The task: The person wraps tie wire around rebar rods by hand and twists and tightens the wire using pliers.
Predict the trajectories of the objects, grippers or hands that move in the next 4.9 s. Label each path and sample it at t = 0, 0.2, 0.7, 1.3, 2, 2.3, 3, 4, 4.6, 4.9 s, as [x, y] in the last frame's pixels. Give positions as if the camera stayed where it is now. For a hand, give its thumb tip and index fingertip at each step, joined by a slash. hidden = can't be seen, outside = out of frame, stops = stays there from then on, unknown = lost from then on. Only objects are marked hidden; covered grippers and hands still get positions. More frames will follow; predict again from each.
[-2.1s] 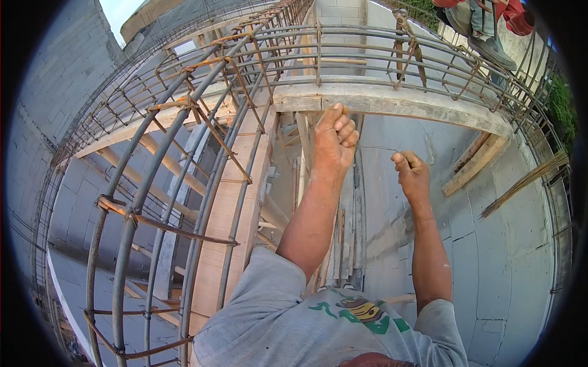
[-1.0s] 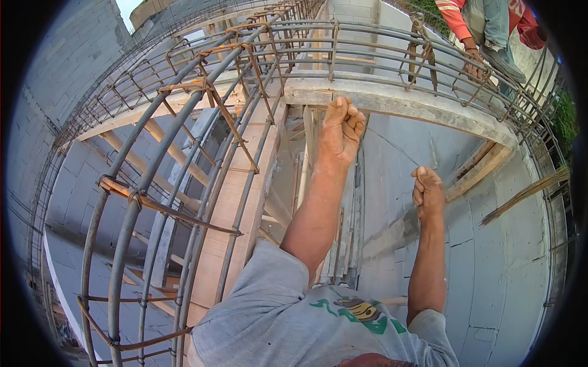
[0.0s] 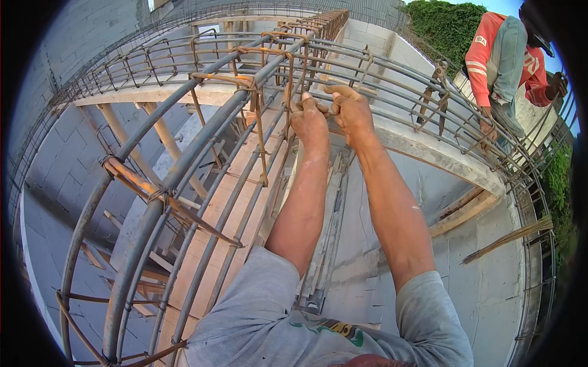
thin tie wire: [322, 101] [309, 94] [307, 86] [313, 84] [314, 93] [317, 92] [322, 123] [315, 115] [325, 130] [328, 134]
left hand: [305, 93]/[313, 98] [288, 93]/[301, 91] [289, 77]/[299, 83] [288, 84]/[292, 89] [304, 90]/[305, 91] [309, 89]/[308, 93] [314, 89]/[313, 91] [307, 109]/[306, 103] [312, 106]/[314, 97] [318, 107]/[319, 96]
right hand: [334, 95]/[325, 92] [325, 88]/[315, 89] [318, 85]/[309, 86] [340, 98]/[330, 84] [332, 115]/[321, 99] [344, 104]/[329, 90] [325, 130]/[320, 123] [317, 89]/[311, 82] [319, 102]/[311, 86] [319, 108]/[311, 89]

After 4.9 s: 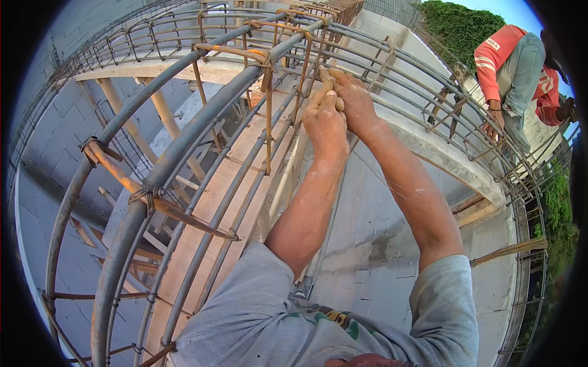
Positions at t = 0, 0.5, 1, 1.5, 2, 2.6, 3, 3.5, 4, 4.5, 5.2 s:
thin tie wire: [338, 124] [350, 155] [350, 156] [345, 158] [348, 156] [340, 163] [336, 168] [337, 167] [337, 173] [366, 162] [361, 160]
long-handled metal pliers: [450, 99] [450, 99] [453, 98] [488, 178] [356, 264] [403, 124] [374, 107] [355, 97] [353, 100] [350, 110] [353, 107]
left hand: [332, 94]/[333, 82] [336, 102]/[331, 87] [335, 104]/[329, 88] [333, 108]/[329, 92] [338, 107]/[331, 89] [327, 106]/[326, 93] [330, 107]/[325, 97] [336, 107]/[324, 96] [333, 107]/[326, 99] [333, 77]/[343, 88] [331, 78]/[350, 81]
right hand: [330, 95]/[324, 74] [480, 91]/[486, 84] [465, 79]/[465, 81] [525, 148]/[512, 139] [345, 294]/[325, 294] [418, 154]/[415, 141] [384, 129]/[382, 101] [379, 118]/[370, 83] [365, 121]/[363, 108] [353, 109]/[354, 138] [356, 116]/[357, 111]

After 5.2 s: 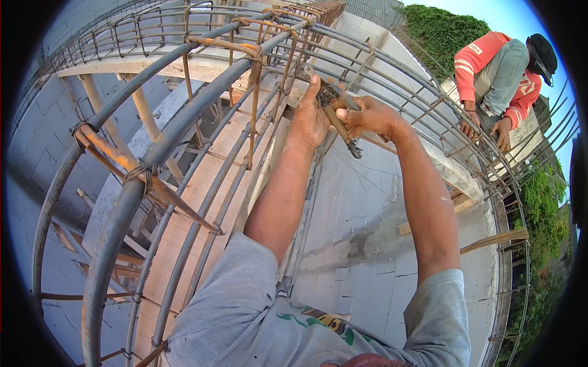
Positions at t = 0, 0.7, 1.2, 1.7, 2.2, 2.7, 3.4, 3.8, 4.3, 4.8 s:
thin tie wire: [340, 156] [337, 153] [332, 132] [366, 163] [356, 160] [347, 156] [353, 171] [356, 180] hidden hidden
left hand: [312, 77]/[331, 80] [308, 75]/[332, 77] [325, 72]/[329, 72] [315, 73]/[339, 73] [319, 72]/[334, 85] [310, 76]/[330, 80] [323, 71]/[334, 87] [313, 73]/[328, 81] [322, 73]/[331, 88] [319, 74]/[326, 86]
right hand: [336, 113]/[336, 109] [336, 107]/[347, 124] [344, 147]/[364, 112] [352, 122]/[346, 142] [354, 139]/[365, 114] [344, 147]/[358, 133] [349, 137]/[360, 132] [338, 134]/[339, 152] [339, 141]/[353, 127] [332, 146]/[345, 142]

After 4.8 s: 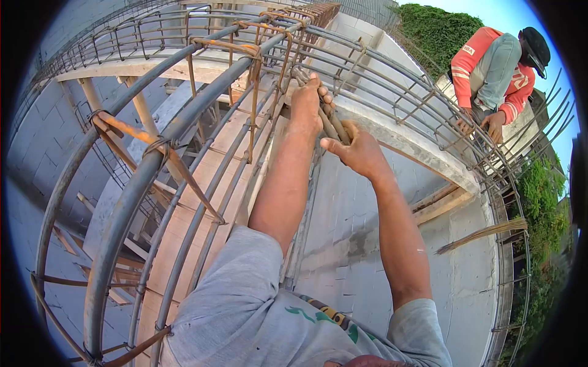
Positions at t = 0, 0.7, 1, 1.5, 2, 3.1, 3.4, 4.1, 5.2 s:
thin tie wire: hidden [330, 176] [329, 171] [320, 155] [312, 139] [363, 158] [365, 148] [351, 162] [346, 202]
long-handled metal pliers: [324, 110] [317, 108] [317, 105] [319, 105] [322, 123] [397, 169] [401, 173] [502, 175] hidden
left hand: [314, 73]/[320, 84] [290, 81]/[313, 77] [291, 80]/[311, 78] [295, 77]/[308, 79] [312, 89]/[314, 98] [357, 118]/[356, 125] [345, 109]/[347, 117] [352, 137]/[349, 145] unknown
right hand: [327, 140]/[340, 137] [339, 123]/[323, 141] [313, 136]/[334, 124] [328, 144]/[342, 119] [323, 150]/[325, 142] [411, 164]/[401, 160] [417, 173]/[411, 163] [518, 176]/[515, 156] unknown

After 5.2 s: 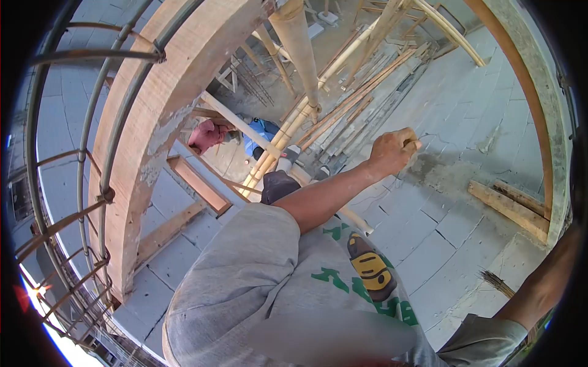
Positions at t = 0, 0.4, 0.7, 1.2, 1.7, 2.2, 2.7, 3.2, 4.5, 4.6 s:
thin tie wire: [445, 118] [433, 132] [441, 149] [462, 106] [468, 97] [453, 108] [442, 133] [406, 122] [491, 179] [488, 161]

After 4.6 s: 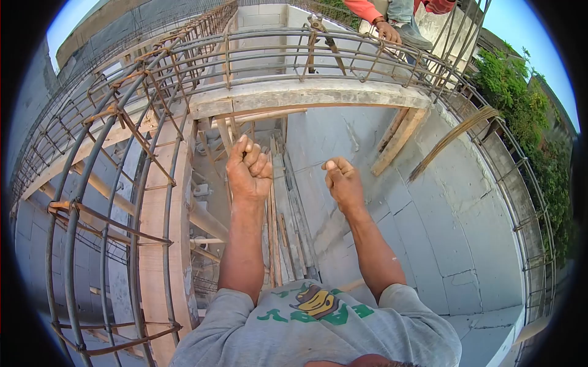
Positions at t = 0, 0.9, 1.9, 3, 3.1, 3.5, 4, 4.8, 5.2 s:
thin tie wire: [299, 169] [266, 193] [259, 71] [251, 62] [248, 61] [250, 58] [246, 58] [237, 62] [226, 70]
left hand: [241, 136]/[245, 151] [209, 129]/[214, 143] [226, 61]/[217, 58] [252, 62]/[236, 50] [252, 63]/[241, 49] [248, 63]/[247, 61] [247, 67]/[245, 65] [232, 73]/[233, 77] [221, 79]/[224, 78]
right hand: [325, 167]/[320, 178] [297, 211]/[304, 201] [287, 77]/[280, 75] [259, 50]/[251, 60] [259, 52]/[250, 61] [255, 52]/[257, 54] [253, 46]/[249, 51] [253, 57]/[249, 55] [238, 73]/[231, 60]

